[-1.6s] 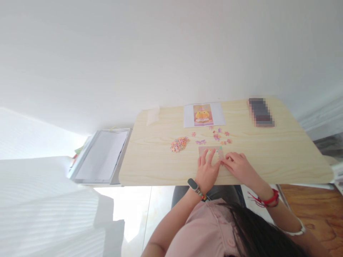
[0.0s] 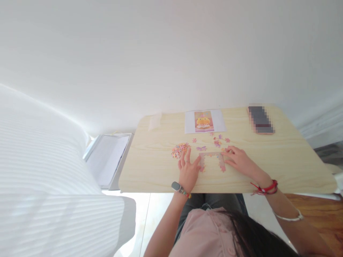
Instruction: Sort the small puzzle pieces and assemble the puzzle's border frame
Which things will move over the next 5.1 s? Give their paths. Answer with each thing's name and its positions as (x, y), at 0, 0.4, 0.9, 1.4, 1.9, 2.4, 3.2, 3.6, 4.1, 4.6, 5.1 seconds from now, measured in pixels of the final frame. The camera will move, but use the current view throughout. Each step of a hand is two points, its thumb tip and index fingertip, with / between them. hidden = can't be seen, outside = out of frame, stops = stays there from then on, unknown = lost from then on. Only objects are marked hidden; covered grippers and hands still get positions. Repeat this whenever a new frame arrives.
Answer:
dark red puzzle piece: hidden hidden (218, 150) (212, 164) (209, 167) (210, 170) (210, 173) (208, 174) (210, 166) (212, 147) (211, 147)
left hand: (198, 167)/(201, 158) (196, 165)/(200, 157) (194, 167)/(197, 160) (194, 168)/(197, 161) (195, 169)/(198, 162) (195, 169)/(198, 163) (196, 172)/(200, 166) stops
right hand: (225, 160)/(221, 155) (218, 144)/(218, 144) (218, 152)/(219, 152) (215, 163)/(213, 164) (212, 169)/(210, 169) (210, 170)/(211, 170) (212, 172)/(213, 171) (211, 174)/(211, 173) (213, 167)/(214, 166) (215, 147)/(216, 149) (227, 145)/(225, 144)

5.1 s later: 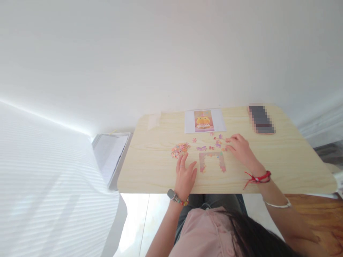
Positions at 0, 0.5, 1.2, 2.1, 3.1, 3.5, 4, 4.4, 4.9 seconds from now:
pink and yellow puzzle piece: (225, 149) (225, 149) (225, 149) (211, 169) (212, 169) (210, 169) (209, 171) (206, 173) (203, 172)
left hand: (193, 169)/(196, 164) (194, 167)/(197, 162) (193, 167)/(196, 163) (195, 169)/(198, 164) (198, 169)/(201, 164) (198, 169)/(200, 164) (208, 173)/(207, 170) (204, 175)/(205, 175) (200, 174)/(201, 173)
right hand: (227, 145)/(225, 144) (235, 148)/(233, 147) (227, 150)/(225, 149) (211, 167)/(214, 169) (213, 170)/(217, 170) (211, 169)/(213, 170) (212, 169)/(212, 171) (208, 174)/(208, 175) (205, 173)/(205, 173)

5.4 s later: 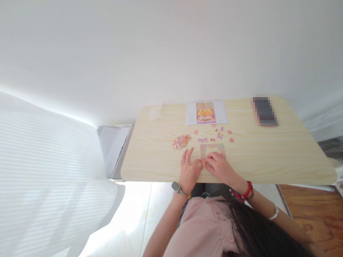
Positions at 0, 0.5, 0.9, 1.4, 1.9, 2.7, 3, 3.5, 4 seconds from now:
small pink puzzle piece: (232, 140) (232, 140) (232, 140) (232, 140) (232, 140) (232, 140) (231, 140) (230, 141) (231, 155)
left hand: (200, 165)/(202, 162) (199, 162)/(203, 160) (200, 162)/(204, 160) (200, 161)/(203, 161) (204, 163)/(204, 159) (201, 162)/(202, 154) (200, 161)/(201, 153) (195, 159)/(196, 152) (196, 159)/(199, 154)
right hand: (205, 164)/(204, 164) (204, 164)/(205, 166) (204, 165)/(204, 166) (204, 166)/(204, 167) (226, 158)/(225, 149) (227, 155)/(223, 149) (236, 147)/(233, 142) (231, 141)/(232, 142) (235, 155)/(233, 155)

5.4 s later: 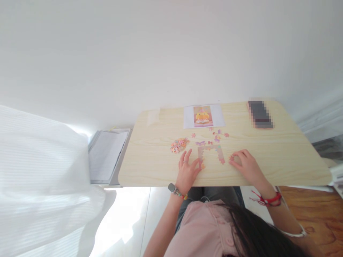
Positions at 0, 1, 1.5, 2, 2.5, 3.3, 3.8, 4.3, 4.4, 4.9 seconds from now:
small pink puzzle piece: (232, 158) (224, 163) (224, 163) (216, 170) (212, 173) (208, 175) (202, 173) stops
left hand: (198, 168)/(200, 160) (210, 171)/(213, 166) (209, 172)/(212, 166) (198, 172)/(202, 165) (197, 174)/(201, 168) (198, 176)/(200, 171) (199, 176)/(202, 170) stops
right hand: (232, 160)/(232, 158) (226, 167)/(224, 163) (226, 167)/(225, 167) (216, 171)/(214, 169) (212, 174)/(215, 175) (211, 175)/(210, 175) (205, 174)/(205, 173) (205, 171)/(202, 169) stops

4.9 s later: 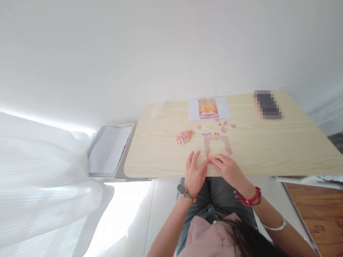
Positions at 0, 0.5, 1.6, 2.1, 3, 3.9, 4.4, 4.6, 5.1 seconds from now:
small pink puzzle piece: (233, 126) (233, 126) (232, 126) (229, 127) (241, 142) (228, 152) (228, 153) (228, 153) (229, 155)
left hand: (204, 166)/(210, 160) (203, 164)/(209, 156) (202, 155)/(202, 144) (200, 158)/(200, 147) (200, 160)/(202, 152) (222, 163)/(225, 156) (223, 165)/(228, 155) stops
right hand: (213, 163)/(209, 162) (227, 155)/(221, 151) (231, 132)/(227, 131) (229, 128)/(228, 131) (241, 145)/(239, 143) (230, 156)/(228, 156) (229, 156)/(225, 154) (229, 156)/(225, 155) (232, 159)/(226, 156)

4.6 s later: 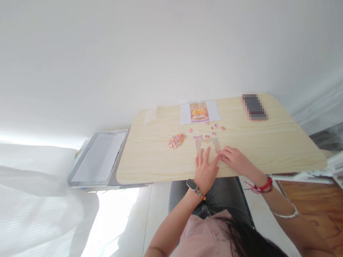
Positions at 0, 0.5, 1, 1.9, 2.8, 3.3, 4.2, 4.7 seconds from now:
pink and purple puzzle piece: (216, 125) (216, 125) (216, 125) (214, 127) (225, 136) (227, 148) (219, 162) (220, 162)
left hand: (216, 167)/(220, 156) (217, 167)/(220, 157) (215, 167)/(217, 154) (199, 166)/(201, 155) (200, 166)/(202, 155) (202, 167)/(204, 156) (216, 170)/(219, 161) (217, 170)/(220, 159)
right hand: (220, 158)/(217, 157) (223, 161)/(218, 157) (226, 141)/(223, 141) (215, 130)/(214, 133) (226, 137)/(226, 138) (227, 150)/(227, 151) (220, 163)/(221, 164) (221, 163)/(219, 161)

